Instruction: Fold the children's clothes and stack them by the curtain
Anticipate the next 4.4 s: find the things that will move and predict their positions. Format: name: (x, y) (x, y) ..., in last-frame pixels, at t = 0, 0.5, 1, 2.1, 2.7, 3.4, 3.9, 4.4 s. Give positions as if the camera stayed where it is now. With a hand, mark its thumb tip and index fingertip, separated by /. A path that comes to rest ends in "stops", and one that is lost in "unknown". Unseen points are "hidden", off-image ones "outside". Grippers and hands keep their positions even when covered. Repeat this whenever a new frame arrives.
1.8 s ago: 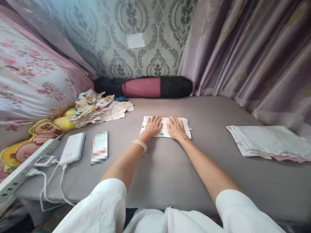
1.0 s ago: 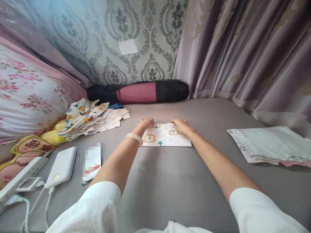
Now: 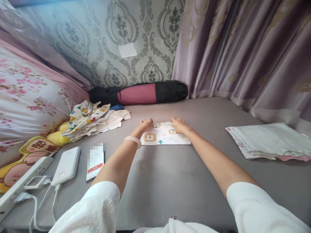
white lion-print baby garment: (165, 133) (164, 133) (164, 125) (167, 133) stops
left hand: (153, 125)/(153, 124) (151, 124)/(152, 123) (152, 117)/(152, 115) (148, 142)/(156, 139) (155, 144)/(158, 144) (165, 131)/(164, 126) (164, 130)/(161, 126) (153, 129)/(149, 125)
right hand: (174, 126)/(171, 123) (177, 124)/(174, 123) (182, 115)/(178, 114) (188, 138)/(179, 139) (183, 141)/(180, 142) (167, 132)/(166, 126) (169, 130)/(171, 124) (178, 128)/(182, 124)

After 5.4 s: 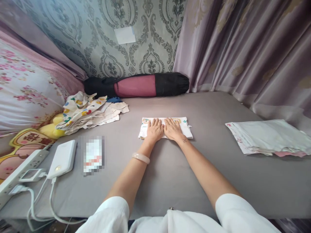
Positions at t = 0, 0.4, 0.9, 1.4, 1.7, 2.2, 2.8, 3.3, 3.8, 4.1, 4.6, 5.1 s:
left hand: (163, 126)/(161, 121) (162, 125)/(160, 120) (159, 125)/(154, 120) (155, 124)/(149, 120) (155, 124)/(149, 120) (153, 124)/(147, 120) (146, 124)/(142, 125) (142, 125)/(141, 127) (143, 126)/(143, 125) (141, 125)/(142, 125) (139, 123)/(141, 123) (138, 123)/(139, 123)
right hand: (165, 126)/(164, 120) (166, 126)/(166, 120) (168, 126)/(170, 120) (172, 125)/(174, 119) (171, 125)/(174, 119) (175, 125)/(179, 120) (179, 123)/(183, 119) (175, 122)/(180, 117) (171, 122)/(175, 118) (163, 124)/(168, 119) (159, 123)/(163, 118) (157, 124)/(161, 119)

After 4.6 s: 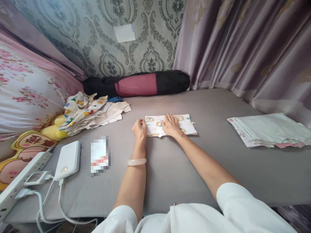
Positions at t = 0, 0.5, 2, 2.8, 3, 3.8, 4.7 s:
left hand: (143, 121)/(144, 121) (142, 121)/(143, 121) (138, 120)/(139, 117) (152, 121)/(153, 115) (158, 123)/(159, 118) (166, 127)/(165, 122) (171, 131)/(164, 122)
right hand: (163, 121)/(166, 116) (161, 122)/(165, 117) (145, 123)/(147, 117) (158, 122)/(159, 116) (164, 123)/(165, 117) (172, 123)/(173, 117) (180, 122)/(182, 117)

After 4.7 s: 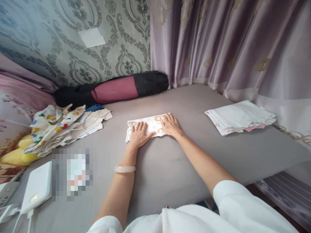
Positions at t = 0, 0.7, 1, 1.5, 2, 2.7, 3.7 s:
white lion-print baby garment: (152, 126) (151, 127) (151, 128) (151, 129) (172, 120) (233, 109) (251, 111)
left hand: (154, 132)/(146, 123) (130, 128)/(126, 129) (131, 129)/(129, 132) (134, 127)/(128, 129) (153, 113)/(149, 117) (211, 109)/(208, 113) (229, 114)/(226, 116)
right hand: (162, 121)/(164, 116) (174, 120)/(172, 121) (169, 120)/(169, 121) (170, 124)/(171, 125) (191, 117)/(191, 118) (253, 100)/(250, 100) (273, 106)/(272, 104)

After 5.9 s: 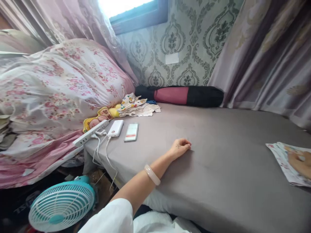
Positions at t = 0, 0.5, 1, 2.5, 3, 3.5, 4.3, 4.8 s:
cream child's shirt with colorful print: (131, 102) (131, 102) (131, 102) (131, 102) hidden hidden (155, 112) (168, 121)

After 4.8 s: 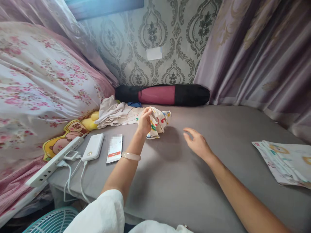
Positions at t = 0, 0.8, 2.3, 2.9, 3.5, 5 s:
cream child's shirt with colorful print: (157, 122) (180, 130) (179, 136) (178, 136) (177, 134) (185, 105)
left hand: (152, 109)/(152, 110) (171, 113)/(170, 113) (167, 136)/(167, 134) (162, 122)/(160, 122) (161, 122)/(159, 124) (156, 67)/(157, 71)
right hand: (186, 134)/(182, 130) (206, 116)/(202, 117) (197, 126)/(192, 125) (198, 122)/(195, 126) (195, 123)/(192, 126) (232, 67)/(224, 70)

